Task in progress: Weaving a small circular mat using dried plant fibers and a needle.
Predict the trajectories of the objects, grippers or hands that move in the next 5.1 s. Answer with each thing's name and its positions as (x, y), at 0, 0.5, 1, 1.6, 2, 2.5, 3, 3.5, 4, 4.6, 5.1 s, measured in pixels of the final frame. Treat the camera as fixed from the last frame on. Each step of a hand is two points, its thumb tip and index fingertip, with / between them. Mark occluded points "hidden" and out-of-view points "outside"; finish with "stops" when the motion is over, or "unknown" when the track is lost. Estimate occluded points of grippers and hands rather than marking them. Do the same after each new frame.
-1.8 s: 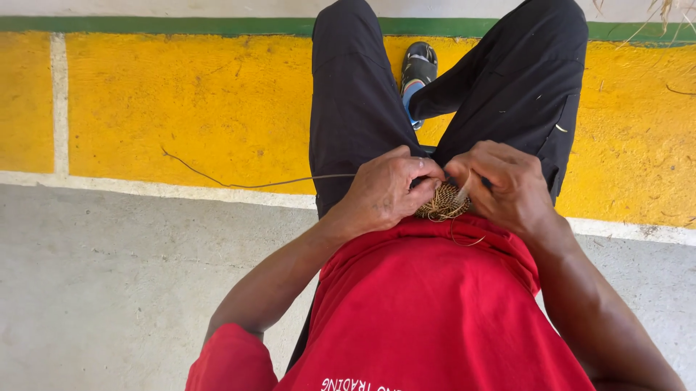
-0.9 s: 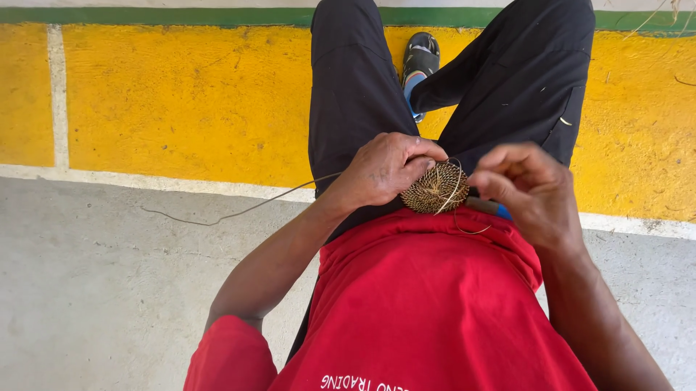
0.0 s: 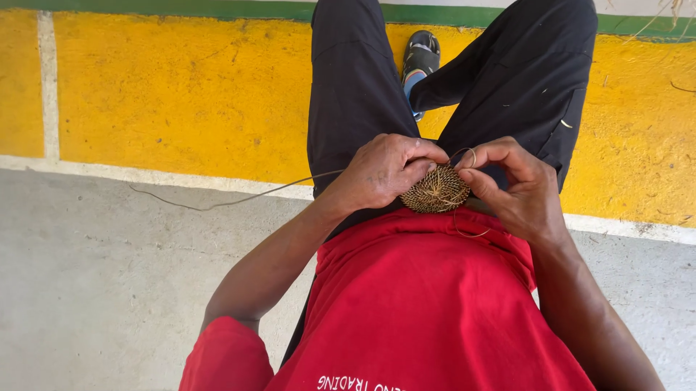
small round woven fiber mat: (435, 188) (435, 189) (435, 190) (445, 195) (446, 199) (448, 198) (438, 197) (429, 196) stops
left hand: (431, 165)/(445, 157) (432, 166)/(445, 161) (431, 168)/(444, 163) (438, 179)/(455, 170) (436, 185)/(451, 176) (440, 184)/(453, 177) (435, 176)/(443, 170) (422, 175)/(437, 171) stops
right hand: (462, 175)/(469, 164) (462, 167)/(468, 159) (460, 170)/(466, 162) (461, 161)/(451, 144) (464, 159)/(457, 147) (464, 118)/(494, 137) (496, 225)/(479, 214) (453, 191)/(460, 178) (447, 192)/(454, 180) (445, 194)/(448, 180) (445, 187)/(449, 177)

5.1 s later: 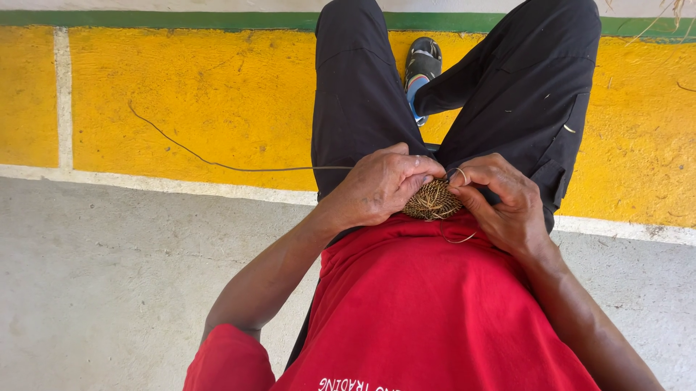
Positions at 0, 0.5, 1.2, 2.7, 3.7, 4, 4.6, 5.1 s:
small round woven fiber mat: (432, 200) (427, 200) (436, 212) (446, 213) (428, 211) (431, 209) (423, 212) (432, 208)
left hand: (427, 179)/(441, 174) (423, 185)/(438, 175) (430, 205)/(433, 188) (442, 208)/(439, 203) (408, 221)/(404, 210) (408, 217)/(409, 207) (401, 218)/(395, 212) (433, 196)/(432, 189)
right hand: (451, 190)/(455, 180) (442, 187)/(448, 182) (462, 202)/(455, 192) (460, 161)/(458, 177) (451, 234)/(453, 216) (453, 229)/(461, 213) (460, 229)/(451, 216) (454, 196)/(462, 170)

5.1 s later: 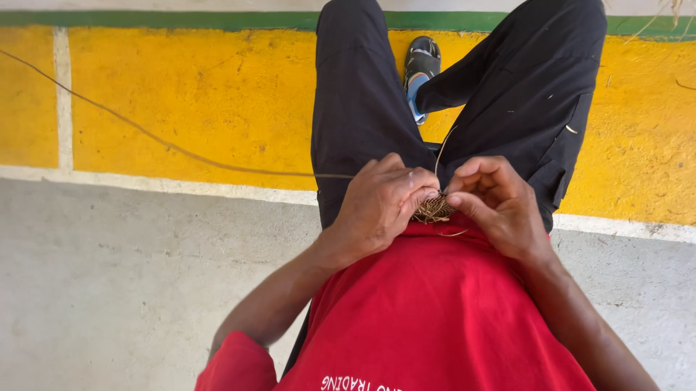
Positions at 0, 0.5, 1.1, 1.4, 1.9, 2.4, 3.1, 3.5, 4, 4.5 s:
left hand: (433, 195)/(433, 188) (437, 185)/(437, 183) (429, 182)/(445, 179) (424, 183)/(444, 175) (428, 189)/(449, 170) (435, 191)/(437, 189) (438, 185)/(438, 182) (441, 189)/(441, 182) (438, 182)/(448, 178) (438, 185)/(448, 180)
right hand: (454, 195)/(462, 169) (449, 157)/(446, 172) (468, 204)/(458, 189) (458, 194)/(464, 183) (450, 194)/(462, 190) (472, 168)/(466, 159) (453, 175)/(445, 169) (476, 155)/(469, 177) (457, 200)/(465, 188) (461, 204)/(465, 194)

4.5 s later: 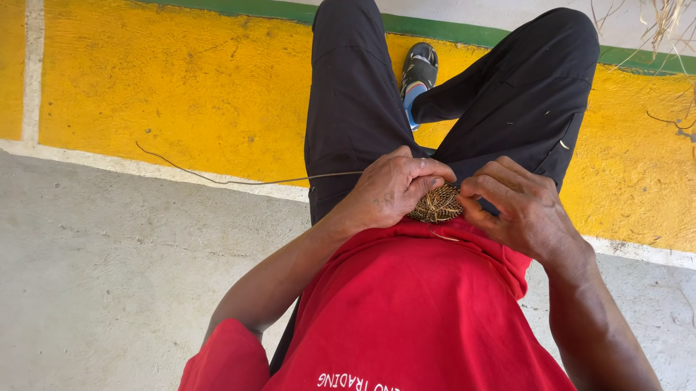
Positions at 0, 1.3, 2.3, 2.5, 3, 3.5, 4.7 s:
right hand: (463, 204)/(468, 194) (480, 158)/(476, 150) (471, 168)/(465, 185) (476, 179)/(464, 182) (467, 204)/(472, 194) (457, 195)/(469, 194) (453, 197)/(463, 199)

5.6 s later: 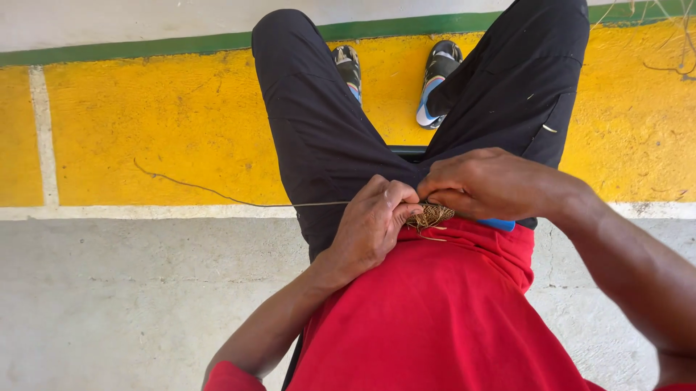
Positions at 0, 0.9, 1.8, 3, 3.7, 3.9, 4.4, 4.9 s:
small round woven fiber mat: (428, 214) (430, 221) (425, 200) (435, 194) (398, 170) (372, 121) (402, 65) (427, 79)
blue-handled knife: (493, 223) (493, 223) hidden hidden (466, 204) (495, 220) (493, 104) (490, 90)
left hand: (421, 210)/(414, 202) (409, 214)/(420, 208) (420, 188)/(417, 185) (427, 177)/(430, 166) (393, 154)/(377, 141) (363, 102)/(352, 97) (382, 41)/(378, 36) (372, 45)/(361, 45)
right hand: (434, 199)/(421, 192) (444, 199)/(446, 205) (433, 176)/(435, 182) (444, 178)/(432, 172) (472, 214)/(474, 197) (489, 242)/(491, 217) (475, 110)/(483, 81) (468, 72)/(461, 85)

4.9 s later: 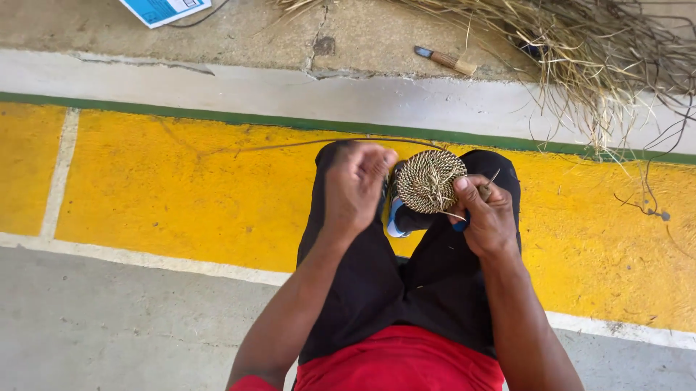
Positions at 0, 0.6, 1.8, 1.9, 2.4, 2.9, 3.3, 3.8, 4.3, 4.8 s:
small round woven fiber mat: (431, 181) (422, 193) (424, 200) (425, 201) (432, 206) (430, 205) (431, 208) (429, 206) (431, 209) (427, 233)
blue-handled knife: (481, 195) (452, 220) (456, 227) (456, 228) (459, 236) (458, 234) (459, 238) (458, 236) (457, 233) (452, 235)
left hand: (393, 154)/(384, 152) (425, 195)/(424, 182) (429, 204)/(428, 194) (429, 205)/(429, 196) (432, 213)/(435, 203) (433, 210)/(433, 198) (433, 217)/(434, 208) (430, 215)/(433, 204) (431, 214)/(430, 203) (407, 230)/(392, 227)
right hand: (463, 181)/(457, 190) (446, 224)/(447, 196) (445, 225)/(442, 201) (443, 225)/(440, 204) (445, 233)/(446, 210) (444, 233)/(444, 207) (447, 234)/(451, 212) (443, 233)/(442, 209) (450, 233)/(449, 209) (452, 248)/(454, 226)

